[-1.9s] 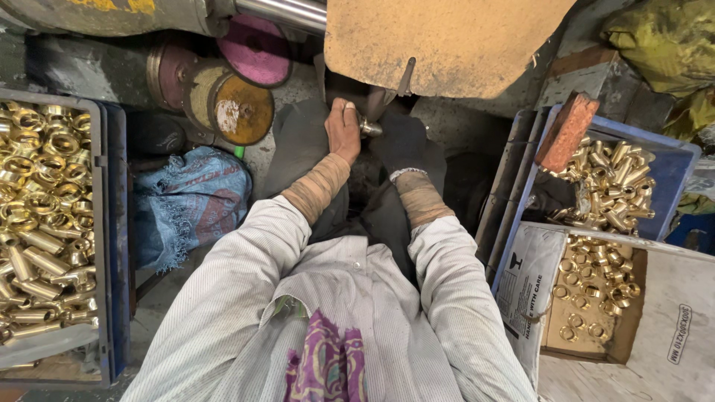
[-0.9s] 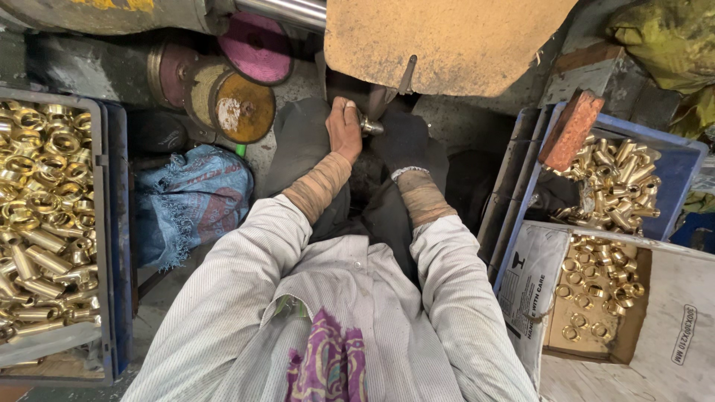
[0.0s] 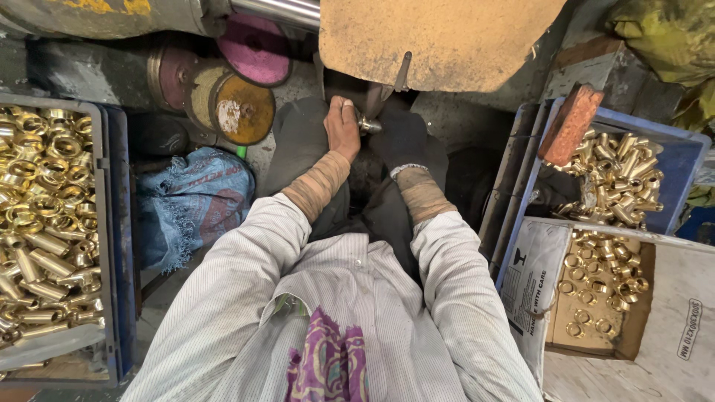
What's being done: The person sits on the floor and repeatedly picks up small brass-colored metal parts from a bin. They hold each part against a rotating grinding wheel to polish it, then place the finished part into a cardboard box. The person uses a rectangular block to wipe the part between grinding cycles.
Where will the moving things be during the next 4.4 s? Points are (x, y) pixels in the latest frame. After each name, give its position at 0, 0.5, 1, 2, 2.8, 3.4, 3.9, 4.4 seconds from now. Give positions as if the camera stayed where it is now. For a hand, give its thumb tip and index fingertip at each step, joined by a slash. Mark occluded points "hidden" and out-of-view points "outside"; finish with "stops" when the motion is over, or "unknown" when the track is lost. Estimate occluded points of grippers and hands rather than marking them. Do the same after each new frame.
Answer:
steel rod mandrel: (374, 126) (377, 137) (371, 226) (366, 117) (367, 118) (344, 167) (118, 160) (102, 160)
brass ring nut: (365, 124) (369, 131) (373, 188) (357, 115) (358, 115) (336, 160) (87, 154) hidden
dark worn grip pad: (354, 112) (354, 112) (349, 107) (342, 98) (342, 98) (320, 153) (260, 208) (292, 209)
left hand: (347, 101)/(348, 110) (358, 102)/(356, 106) (394, 160)/(373, 168) (343, 92)/(346, 91) (344, 95)/(347, 94) (304, 129)/(310, 126) (240, 190)/(249, 192) (191, 189)/(201, 188)
right hand: (375, 127)/(378, 124) (376, 146)/(379, 134) (366, 224)/(370, 210) (368, 120)/(377, 118) (372, 121)/(375, 119) (325, 182)/(329, 157) (131, 190)/(112, 159) (123, 184)/(104, 159)

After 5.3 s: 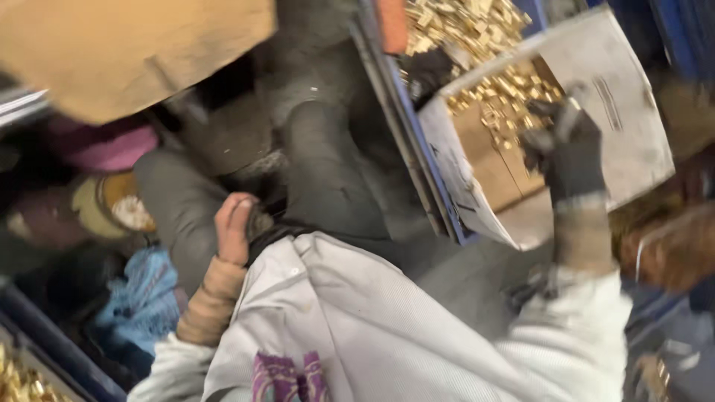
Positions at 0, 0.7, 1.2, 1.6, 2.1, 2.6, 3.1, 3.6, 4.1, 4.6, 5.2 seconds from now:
steel rod mandrel: (565, 121) (539, 82) (580, 121) (570, 136) (378, 169) (287, 187) (289, 190) (290, 196) (284, 204) (279, 204) (284, 198)
brass ring nut: hidden hidden hidden (525, 143) (349, 184) (275, 183) (272, 180) (274, 188) (268, 199) (263, 198) (267, 194)
orange polishing compound block: (392, 22) (392, 22) (392, 22) (392, 22) (392, 22) (392, 22) outside (353, 81) (254, 139) (249, 135) outside
dark worn grip pad: (259, 222) (270, 194) (276, 192) (320, 185) (328, 192) (259, 187) (245, 179) (248, 184) (241, 201) (235, 198) (240, 194)
left hand: (245, 203)/(254, 204) (256, 172)/(266, 175) (270, 170)/(279, 171) (329, 178)/(334, 172) (350, 200)/(357, 166) (268, 200)/(269, 165) (261, 185)/(270, 171) (264, 191)/(271, 178) (260, 209)/(264, 190) (253, 207)/(260, 189) (258, 201)/(262, 185)
right hand: (535, 119)/(530, 115) (518, 90)/(552, 72) (562, 112)/(575, 97) (556, 124)/(559, 108) (353, 185)/(347, 144) (280, 203)/(267, 178) (380, 7)/outside (341, 65)/(340, 45) (223, 134)/(207, 128) (224, 140)/(215, 130) outside

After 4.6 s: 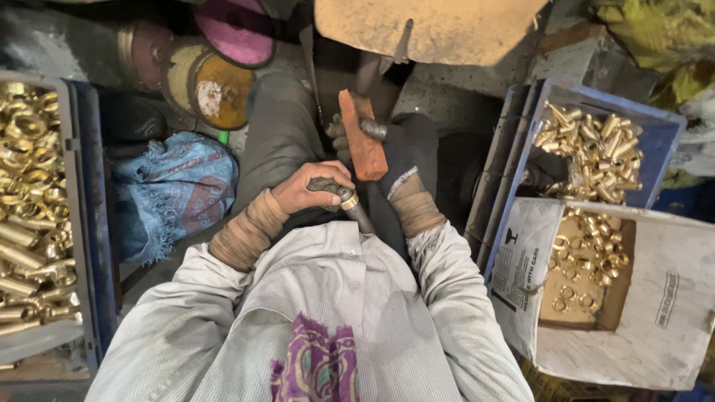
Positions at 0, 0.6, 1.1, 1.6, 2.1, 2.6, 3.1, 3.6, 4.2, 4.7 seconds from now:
steel rod mandrel: (359, 214) (367, 212) (380, 213) (382, 173) (361, 109) stops
brass ring nut: (349, 201) (355, 200) (377, 202) (372, 164) (352, 106) stops
orange polishing compound block: (362, 135) (575, 74) (558, 96) stops
dark worn grip pad: (326, 186) (334, 186) (360, 188) (333, 149) (332, 94) (330, 98) stops
left hand: (337, 204)/(350, 191) (344, 201)/(356, 189) (370, 200)/(379, 190) (328, 134)/(338, 127) (340, 87)/(334, 90) (335, 88)/(333, 94) stops
right hand: (350, 134)/(342, 117) (555, 75)/(602, 69) (367, 226)/(368, 194) (372, 191)/(377, 150) (367, 114)/(368, 108) (367, 116)/(371, 110) (365, 113)/(369, 110) (360, 110)/(361, 102) (364, 111)/(370, 102) (366, 111)/(369, 109)

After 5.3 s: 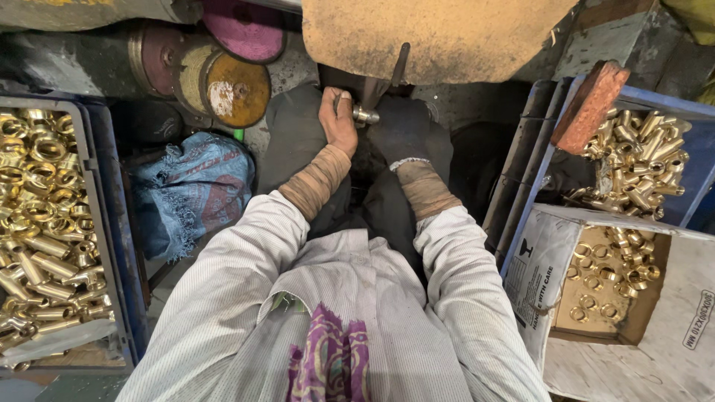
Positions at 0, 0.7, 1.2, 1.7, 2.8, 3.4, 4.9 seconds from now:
dark worn grip pad: (338, 105) (339, 106) (340, 107) (344, 99) (348, 96) (344, 90) (349, 89)
left hand: (345, 93)/(346, 101) (344, 94)/(345, 103) (346, 95)/(346, 103) (350, 89)/(349, 96) (342, 82)/(343, 79) (336, 81)/(342, 82) (342, 79)/(345, 79)
right hand: (376, 121)/(381, 121) (374, 121)/(381, 119) (374, 120)/(380, 119) (375, 119)/(377, 114) (371, 118)/(374, 109) (368, 109)/(375, 107) (370, 111)/(372, 107)

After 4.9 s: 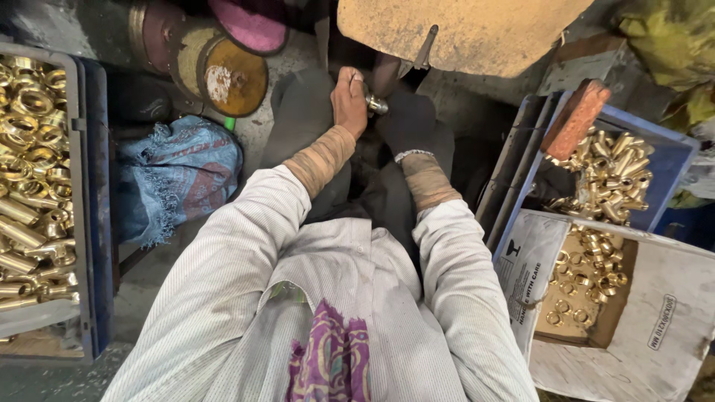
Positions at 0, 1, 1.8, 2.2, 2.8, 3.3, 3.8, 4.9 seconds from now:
steel rod mandrel: (381, 107) (128, 150) (229, 176) (470, 216) (614, 272) (615, 285) (537, 258) (402, 235)
brass ring nut: (372, 104) (81, 134) hidden hidden hidden hidden hidden hidden
brass ring nut: hidden hidden hidden hidden hidden hidden (506, 248) (388, 213)
dark worn grip pad: (362, 87) (252, 206) (240, 198) (250, 174) (357, 199) (366, 198) (452, 235) (370, 203)
left hand: (356, 76)/(359, 78) (232, 186)/(242, 189) (219, 174)/(234, 178) (235, 148)/(253, 153) (362, 171)/(369, 181) (373, 174)/(378, 182) (452, 250)/(483, 215) (378, 213)/(395, 203)
right hand: (382, 109)/(385, 105) (125, 172)/(115, 149) (230, 187)/(215, 158) (446, 236)/(447, 206) (605, 279)/(623, 270) (614, 293)/(632, 284) (528, 250)/(538, 220) (506, 184)/(527, 165)

